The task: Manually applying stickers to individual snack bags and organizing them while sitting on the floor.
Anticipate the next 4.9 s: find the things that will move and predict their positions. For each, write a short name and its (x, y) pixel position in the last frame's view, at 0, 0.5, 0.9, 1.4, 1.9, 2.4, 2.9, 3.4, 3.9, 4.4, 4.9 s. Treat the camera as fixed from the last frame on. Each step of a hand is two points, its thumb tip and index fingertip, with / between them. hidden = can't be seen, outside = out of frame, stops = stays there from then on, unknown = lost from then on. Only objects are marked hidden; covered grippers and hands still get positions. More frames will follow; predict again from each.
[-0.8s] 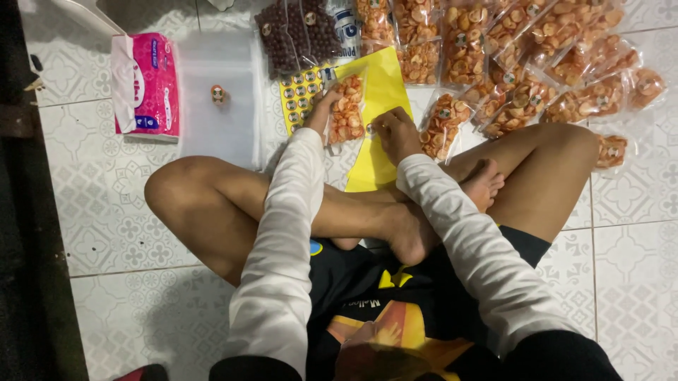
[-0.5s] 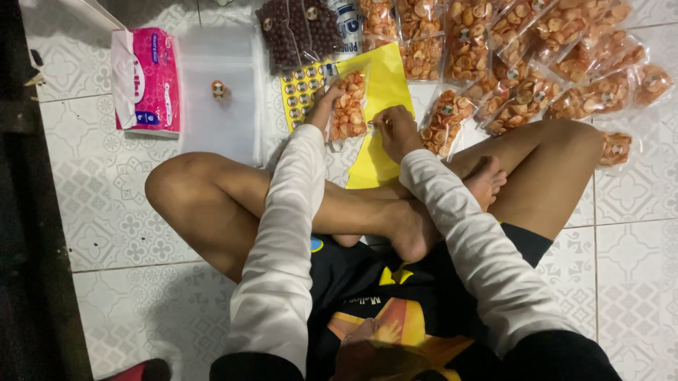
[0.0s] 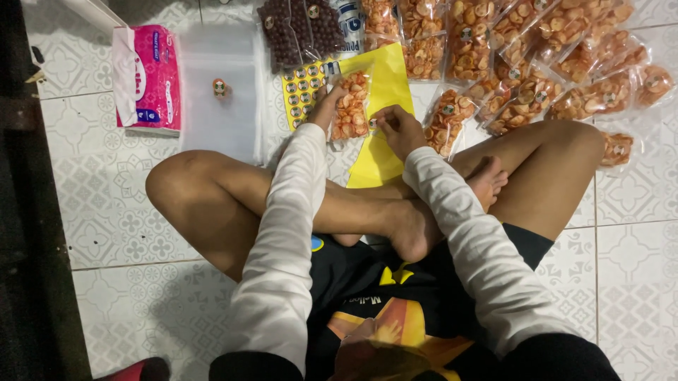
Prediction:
clear bag of orange snacks: (351, 107) (352, 108) (354, 99) (365, 98) (369, 100) (369, 97) (370, 95) (371, 96) (371, 95) (372, 96) (377, 97)
small round sticker: (373, 123) (379, 117) (389, 91) (386, 87) (389, 83) (374, 92) (374, 90) (376, 91) (376, 92) (374, 90) hidden
left hand: (349, 90)/(338, 88) (351, 91)/(338, 89) (353, 82)/(328, 69) (354, 100)/(338, 75) (360, 103)/(349, 77) (366, 94)/(356, 69) (364, 92)/(356, 67) (360, 103)/(350, 80) (361, 103)/(348, 80) (364, 90)/(355, 68) (373, 99)/(359, 72)
right hand: (376, 121)/(376, 117) (380, 115)/(382, 111) (397, 97)/(401, 84) (393, 88)/(412, 81) (399, 84)/(424, 79) (381, 93)/(410, 89) (382, 93)/(411, 94) (381, 94)/(408, 96) (386, 84)/(409, 83) (372, 93)/(396, 74) (379, 89)/(394, 79)

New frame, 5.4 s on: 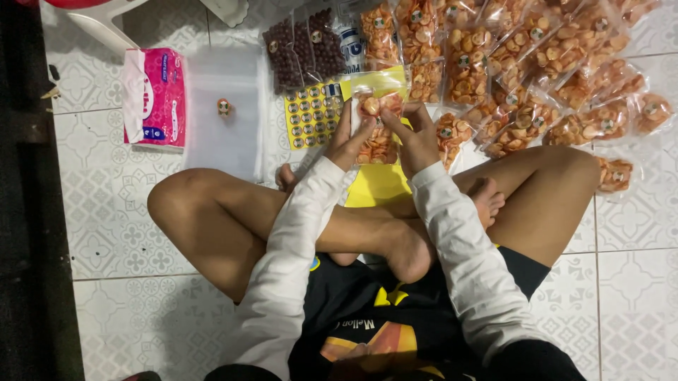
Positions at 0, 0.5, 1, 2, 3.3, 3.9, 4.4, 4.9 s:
clear bag of orange snacks: (378, 122) (375, 120) (375, 121) (386, 119) (503, 68) (467, 80) (438, 95) (441, 98)
small round sticker: hidden hidden hidden (386, 116) (511, 63) (471, 74) (439, 92) (442, 93)
folded white tissue: (355, 112) (351, 114) (354, 115) (359, 112) (331, 105) (345, 132) (348, 130) (348, 139)
left hand: (376, 121)/(365, 94) (374, 119)/(366, 95) (381, 117)/(362, 93) (385, 112)/(375, 110) (329, 101)/(326, 88) (345, 118)/(341, 120) (352, 114)/(344, 120) (356, 124)/(348, 129)
right hand: (383, 108)/(398, 109) (370, 116)/(385, 105) (371, 117)/(388, 107) (397, 112)/(411, 101) (504, 79)/(516, 70) (467, 90)/(475, 77) (433, 104)/(444, 89) (437, 108)/(445, 93)

